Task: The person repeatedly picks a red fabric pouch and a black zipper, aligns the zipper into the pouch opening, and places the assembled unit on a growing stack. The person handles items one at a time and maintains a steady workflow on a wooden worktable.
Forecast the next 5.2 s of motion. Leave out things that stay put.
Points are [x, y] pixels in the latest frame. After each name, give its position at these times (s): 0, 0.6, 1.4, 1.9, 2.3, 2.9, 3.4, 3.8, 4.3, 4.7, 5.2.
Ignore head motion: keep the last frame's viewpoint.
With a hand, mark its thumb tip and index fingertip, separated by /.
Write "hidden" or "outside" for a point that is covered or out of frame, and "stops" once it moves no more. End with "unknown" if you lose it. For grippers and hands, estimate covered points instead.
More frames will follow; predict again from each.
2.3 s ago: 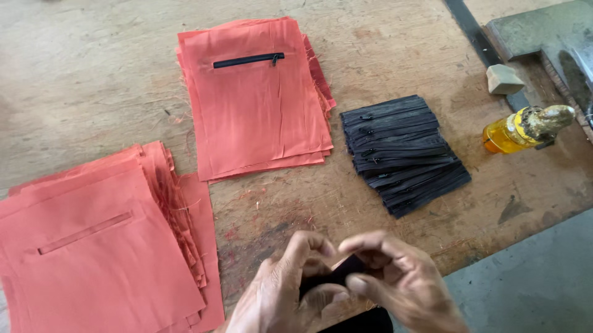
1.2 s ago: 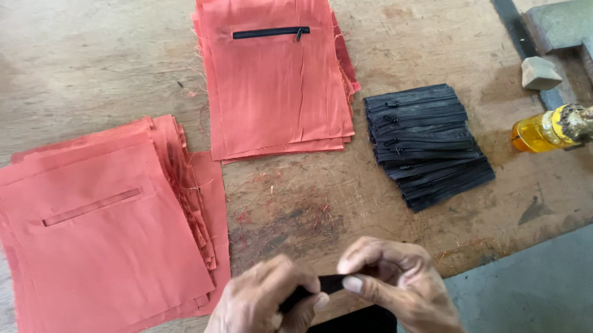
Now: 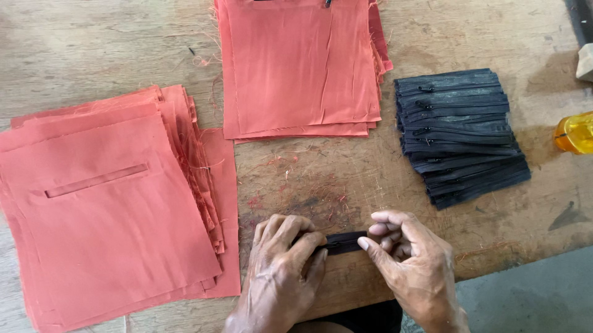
black zipper: [320, 245] [352, 235] [352, 235] [352, 235] [314, 244] [324, 246] [326, 244] [327, 243] [324, 248] stops
red fabric pouch panel with slit: [109, 215] [109, 215] [109, 215] [109, 215] [109, 215] [109, 215] [109, 215] [109, 215] [109, 215] [100, 211] outside
left hand: [323, 253]/[321, 240] [336, 227]/[343, 186] [391, 172]/[423, 111] [331, 185]/[343, 145] [265, 228]/[258, 219] [270, 240]/[263, 234] [348, 252]/[348, 239] [343, 255]/[341, 240] [225, 229]/[215, 216] [169, 219]/[165, 220] [115, 317]/[95, 302]
right hand: [364, 242]/[374, 217] [416, 197]/[428, 179] [435, 157]/[446, 154] [415, 202]/[433, 195] [376, 219]/[389, 190] [380, 232]/[392, 202] [375, 238]/[383, 211] [377, 237]/[383, 212] [360, 233]/[361, 209] [257, 261]/[224, 234] [205, 236]/[191, 216]

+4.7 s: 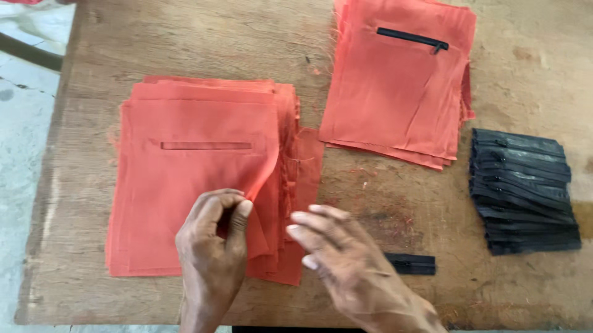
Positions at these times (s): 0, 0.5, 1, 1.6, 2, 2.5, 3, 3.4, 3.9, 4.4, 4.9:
red fabric pouch panel with slit: [199, 178] [137, 212] [374, 225] [377, 293] [378, 324] [379, 317] [379, 313] [381, 313] [379, 307] [380, 308] [376, 305]
left hand: [246, 201]/[240, 202] [228, 271]/[216, 252] [306, 208]/[295, 194] outside [306, 300]/[315, 271] [294, 285]/[305, 286] [296, 288]/[301, 285] [307, 285]/[307, 282] [310, 282]/[310, 278] [305, 285]/[304, 280] [301, 285]/[295, 276]
right hand: [311, 261]/[292, 228] [296, 223]/[270, 204] [427, 235]/[433, 216] [483, 327]/[487, 311] [438, 309]/[441, 298] [440, 295]/[441, 286] [434, 293]/[440, 282] [439, 293]/[441, 282] [438, 287]/[443, 279] [437, 293]/[442, 282] [432, 287]/[440, 279]

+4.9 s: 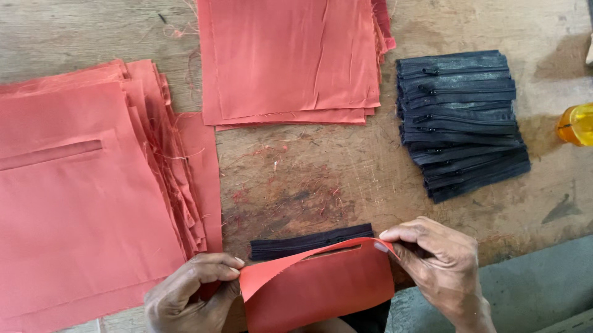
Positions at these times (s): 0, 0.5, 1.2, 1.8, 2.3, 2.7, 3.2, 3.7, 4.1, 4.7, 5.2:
red fabric pouch panel with slit: [317, 282] [317, 280] [315, 266] stops
left hand: [245, 275]/[232, 270] [238, 272]/[227, 269] [257, 265]/[226, 250] [258, 259]/[222, 223] [257, 257]/[221, 223] [258, 257]/[225, 224] [259, 254]/[226, 222] [260, 253]/[228, 222] [262, 256]/[230, 221] [262, 248]/[228, 211] [262, 246]/[233, 217]
right hand: [382, 243]/[388, 234] [380, 237]/[388, 227] [374, 235]/[393, 218] [386, 229]/[400, 214] unknown

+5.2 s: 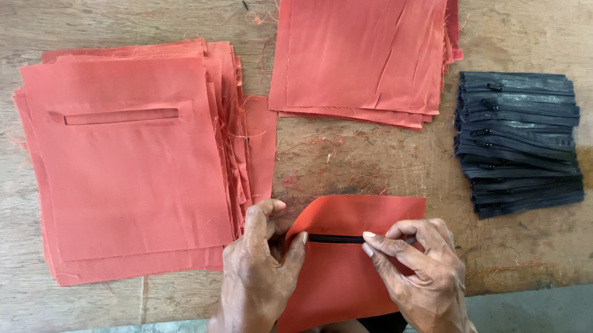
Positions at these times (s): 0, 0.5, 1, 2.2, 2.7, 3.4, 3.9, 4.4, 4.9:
red fabric pouch panel with slit: [350, 261] [350, 259] [350, 259] [351, 259] [350, 256] [349, 258] [347, 259] [347, 264] [369, 262]
left hand: [301, 236]/[277, 203] [305, 234]/[292, 207] [309, 241]/[321, 231] [331, 253]/[346, 232] [357, 251]/[370, 231] [316, 248]/[321, 233] [290, 244]/[293, 229] [349, 229]/[349, 208] [361, 248]/[358, 210]
right hand: [368, 249]/[369, 234] [368, 248]/[370, 233] [369, 249]/[368, 232] [388, 249]/[388, 232] [380, 246]/[378, 227] [392, 249]/[393, 232] [404, 250]/[405, 231] [408, 247]/[418, 217] [397, 244]/[398, 215]

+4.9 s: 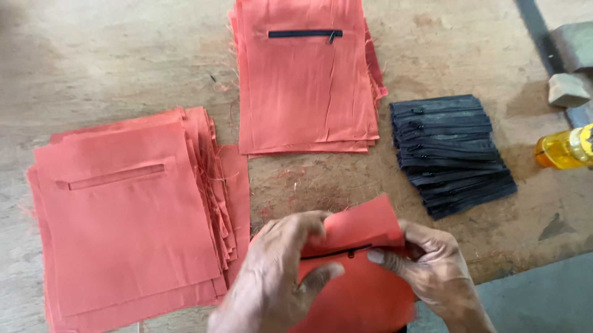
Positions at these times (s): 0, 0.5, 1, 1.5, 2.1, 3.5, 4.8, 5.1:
black zipper: [332, 253] [339, 236] [347, 233] [350, 216] [354, 192] [299, 54] stops
red fabric pouch panel with slit: [343, 275] [341, 272] [348, 269] [352, 248] [350, 227] [307, 85] stops
left hand: [332, 262]/[322, 228] [330, 239]/[333, 227] [336, 236]/[328, 231] [304, 217]/[297, 213] [308, 186]/[297, 185] [303, 205]/[314, 192] [392, 206]/[429, 191] [404, 208]/[447, 188]
right hand: [371, 257]/[368, 231] [360, 234]/[356, 221] [364, 226]/[360, 219] [402, 211]/[402, 207] [408, 197]/[406, 185] [451, 162]/[451, 143] [404, 316]/[409, 307] [409, 310]/[414, 297]

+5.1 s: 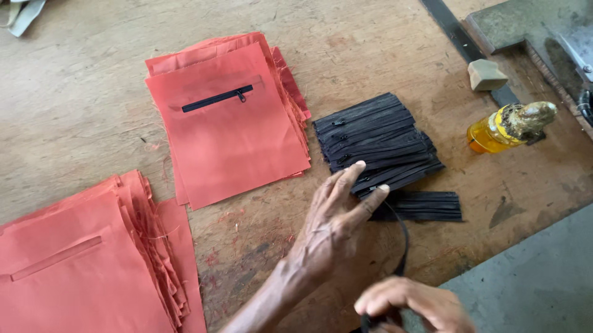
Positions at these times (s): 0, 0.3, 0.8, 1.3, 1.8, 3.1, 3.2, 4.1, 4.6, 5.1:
black zipper: [398, 273] [369, 290] [343, 262] [314, 268] [309, 268] [275, 290] [274, 291] [276, 290] stops
left hand: [352, 220]/[384, 194] [377, 263]/[408, 232] [337, 232]/[348, 224] [300, 274]/[283, 265] [308, 292]/[287, 254] [305, 293]/[303, 278] [304, 295]/[303, 279] [298, 308]/[302, 288] [302, 293]/[303, 279] [291, 294]/[287, 280]
right hand: [377, 322]/[378, 308] [332, 323]/[341, 301] [346, 268]/[364, 257] [347, 259]/[340, 249] [337, 263]/[329, 253] [326, 277]/[335, 250] [325, 277]/[334, 250] [328, 274]/[336, 252] stops

